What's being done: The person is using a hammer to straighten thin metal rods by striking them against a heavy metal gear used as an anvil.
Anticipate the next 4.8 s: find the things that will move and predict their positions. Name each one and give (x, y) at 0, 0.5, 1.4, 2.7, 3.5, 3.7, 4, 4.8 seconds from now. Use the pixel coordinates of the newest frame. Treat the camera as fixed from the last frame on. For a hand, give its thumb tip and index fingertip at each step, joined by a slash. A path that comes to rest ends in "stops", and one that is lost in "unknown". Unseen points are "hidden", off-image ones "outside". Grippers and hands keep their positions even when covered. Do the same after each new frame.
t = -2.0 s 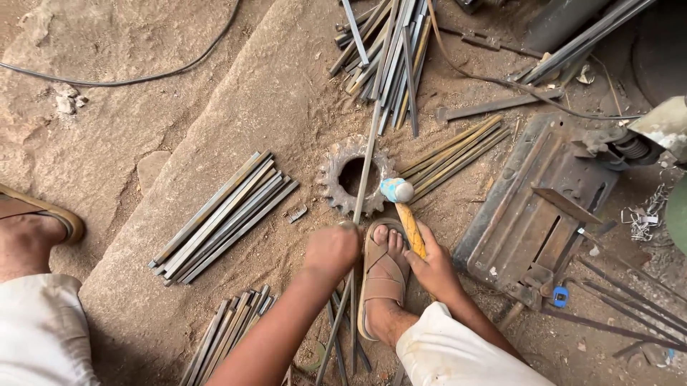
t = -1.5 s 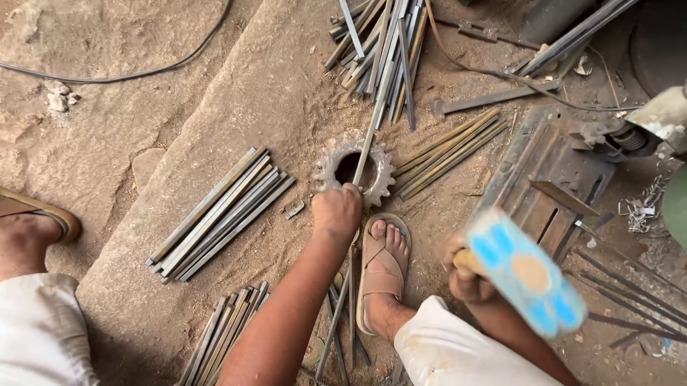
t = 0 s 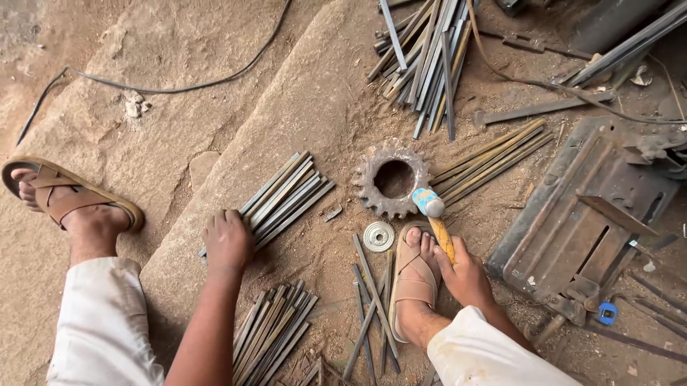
blue-headed hammer with wooden handle: (439, 233) (442, 230) (482, 207) (451, 219) (515, 248) (554, 300) (453, 221) (445, 230)
rusty brown square metal rod: (263, 206) (281, 217) (389, 216) (433, 184) (401, 185) (400, 184) (402, 175) (423, 183)
left hand: (245, 217)/(234, 220) (272, 238)/(274, 241) (373, 243)/(371, 247) (418, 171)/(458, 194) (394, 222)/(404, 248) (394, 221)/(397, 245) (397, 225)/(396, 243) (407, 170)/(446, 198)
right hand: (436, 250)/(446, 243) (440, 249)/(446, 246) (474, 219)/(484, 190) (452, 258)/(461, 219) (500, 278)/(505, 259) (495, 287)/(497, 271) (446, 246)/(464, 218) (442, 258)/(451, 227)

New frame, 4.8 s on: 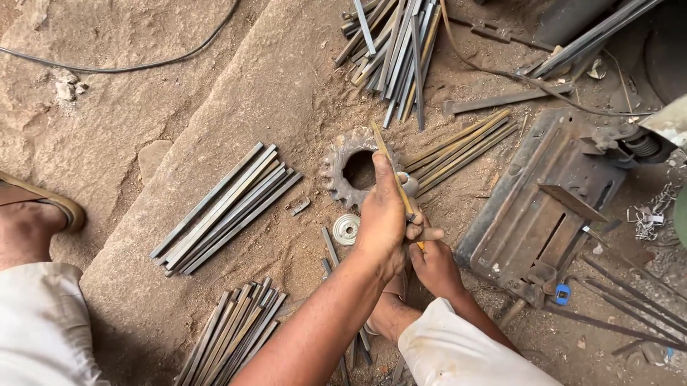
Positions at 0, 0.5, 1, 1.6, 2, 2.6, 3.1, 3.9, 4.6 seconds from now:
blue-headed hammer with wooden handle: (414, 218) (517, 251) (406, 207) (403, 213) (417, 209) (636, 215) (460, 183) (605, 129) (418, 214)
rusty brown square metal rod: (393, 172) (367, 195) (364, 196) (396, 159) (358, 195) (364, 199) (360, 200) (362, 202) (390, 174)
left hand: (376, 159)/(416, 186) (359, 246)/(349, 252) (358, 247)/(351, 248) (382, 192)/(401, 212) (354, 221)/(356, 228) (356, 227)/(351, 230) (352, 223)/(354, 240) (356, 215)/(355, 243) (404, 188)/(412, 201)
right hand: (412, 246)/(421, 215) (468, 257)/(476, 234) (407, 230)/(425, 198) (403, 241)/(414, 207) (413, 239)/(424, 204) (552, 235)/(584, 216) (450, 209)/(467, 166) (543, 176)/(582, 125) (414, 243)/(423, 204)

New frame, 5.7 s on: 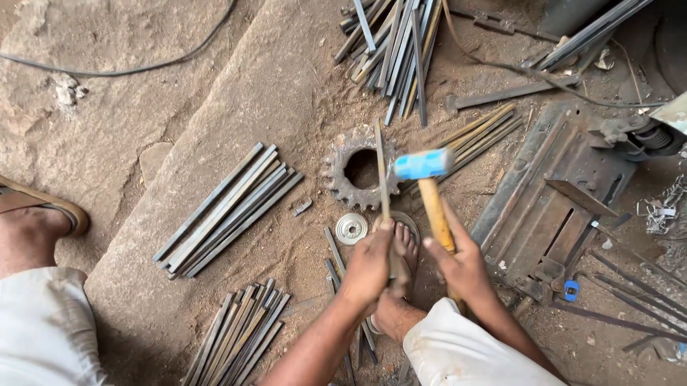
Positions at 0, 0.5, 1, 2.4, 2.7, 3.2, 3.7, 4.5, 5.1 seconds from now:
blue-headed hammer with wooden handle: (435, 210) (412, 214) (454, 220) (414, 209) (413, 207) (411, 208) (442, 206) (532, 171) (418, 206)
rusty brown square metal rod: (384, 193) (395, 179) (374, 181) (346, 282) (346, 282) (346, 282) hidden hidden hidden
silver square metal rod: hidden hidden hidden hidden (222, 202) (232, 206) (367, 199) (363, 196) (378, 182)
left hand: (385, 218)/(405, 243) (382, 173)/(419, 187) (375, 218)/(383, 244) (290, 259)/(267, 252) (221, 223)/(204, 221) (220, 226)/(210, 225) (356, 225)/(357, 235) (353, 225)/(351, 226) (387, 206)/(385, 196)
right hand: (426, 239)/(443, 199) (410, 255)/(414, 251) (446, 244)/(445, 224) (409, 230)/(416, 223) (409, 228)/(415, 225) (408, 230)/(415, 224) (438, 229)/(435, 214) (508, 204)/(508, 179) (418, 235)/(430, 206)

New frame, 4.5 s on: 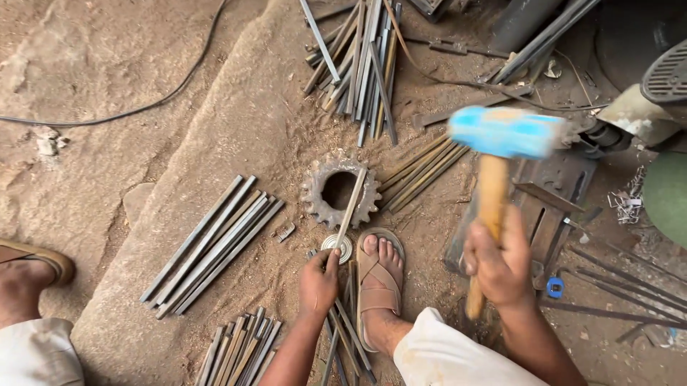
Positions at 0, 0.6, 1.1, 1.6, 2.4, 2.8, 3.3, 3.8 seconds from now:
blue-headed hammer with wooden handle: (492, 191) (398, 229) (402, 233) (399, 234) (428, 252) (408, 230) stops
silver square metal rod: (346, 223) (357, 209) (372, 193) (370, 193) (354, 196) (358, 191) (367, 190) (367, 191)
left hand: (337, 252)/(336, 253) (366, 232)/(365, 221) (362, 186)/(395, 200) (359, 189)/(396, 203) (354, 239)/(359, 262) (358, 241)/(362, 253) (359, 186)/(392, 205) (350, 187)/(394, 198)
right hand: (473, 223)/(472, 199) (400, 257)/(409, 228) (403, 264)/(405, 226) (402, 268)/(406, 229) (415, 258)/(421, 264) (406, 255)/(419, 224) (405, 260)/(415, 232) (404, 259)/(414, 230)

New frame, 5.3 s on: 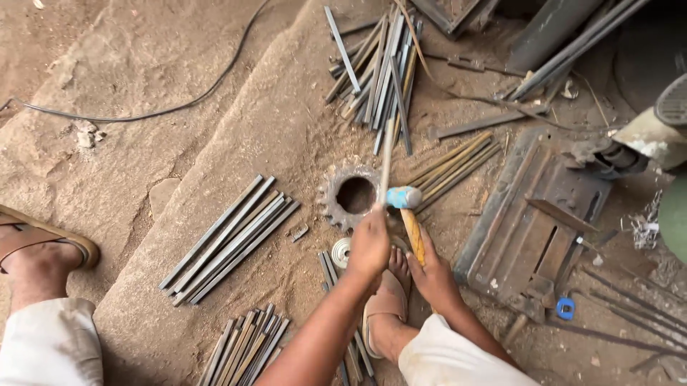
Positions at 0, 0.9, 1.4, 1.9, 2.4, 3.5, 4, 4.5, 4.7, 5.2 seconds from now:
blue-headed hammer with wooden handle: (412, 231) (413, 203) (476, 141) (472, 166) (446, 191) (400, 243) (399, 242) (398, 246) (408, 235) (481, 198)
silver square metal rod: (383, 193) (359, 220) (356, 223) (357, 224) (355, 221) (341, 303) stops
gray square steel rod: hidden hidden hidden hidden hidden (219, 225) (255, 228) (333, 187) (353, 215) (355, 226)
blue-gray square metal rod: hidden hidden hidden hidden hidden (230, 226) (260, 230) (250, 236) stops
left hand: (375, 210)/(393, 226) (355, 245)/(355, 257) (352, 234)/(354, 263) (354, 234)/(357, 263) (356, 239)/(350, 252) (203, 247)/(192, 249) (254, 244)/(266, 247) (322, 219)/(350, 241) (345, 246)/(345, 267) (347, 249)/(347, 271)
right hand: (409, 258)/(423, 227) (406, 218)/(414, 184) (460, 178)/(467, 147) (453, 201)/(468, 160) (433, 218)/(456, 187) (405, 268)/(410, 233) (405, 269)/(410, 235) (402, 273)/(408, 238) (410, 264)/(417, 234) (469, 232)/(484, 187)

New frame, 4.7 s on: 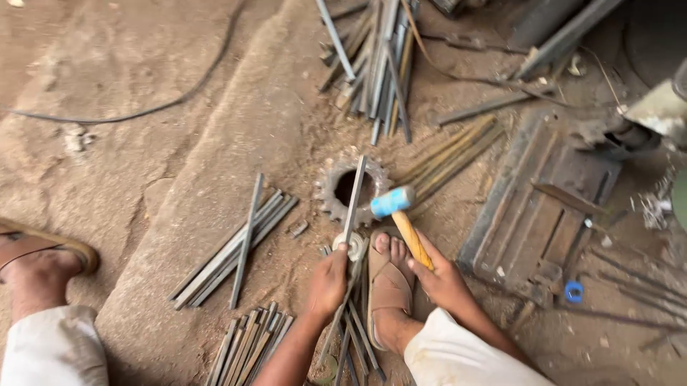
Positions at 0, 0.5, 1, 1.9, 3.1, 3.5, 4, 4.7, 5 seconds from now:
blue-headed hammer with wooden handle: (408, 233) (481, 196) (431, 195) (417, 211) (408, 233) (461, 241) (414, 226) (406, 234) (407, 233)
gray square steel rod: (351, 214) (354, 225) (356, 223) (360, 228) (378, 193) (362, 201) (366, 194) (369, 184) (369, 184)
left hand: (343, 247)/(345, 268) (346, 249)/(347, 271) (348, 246)/(347, 272) (357, 248)/(351, 254) (359, 186)/(405, 201) (365, 238)/(373, 263) (368, 231)/(372, 246) (346, 176)/(394, 195) (343, 177)/(392, 195)
right hand: (411, 262)/(417, 231) (470, 232)/(485, 184) (425, 214)/(432, 174) (411, 229)/(425, 194) (408, 266)/(414, 225) (454, 266)/(461, 233) (414, 247)/(430, 221) (407, 260)/(411, 244) (405, 259)/(410, 242)

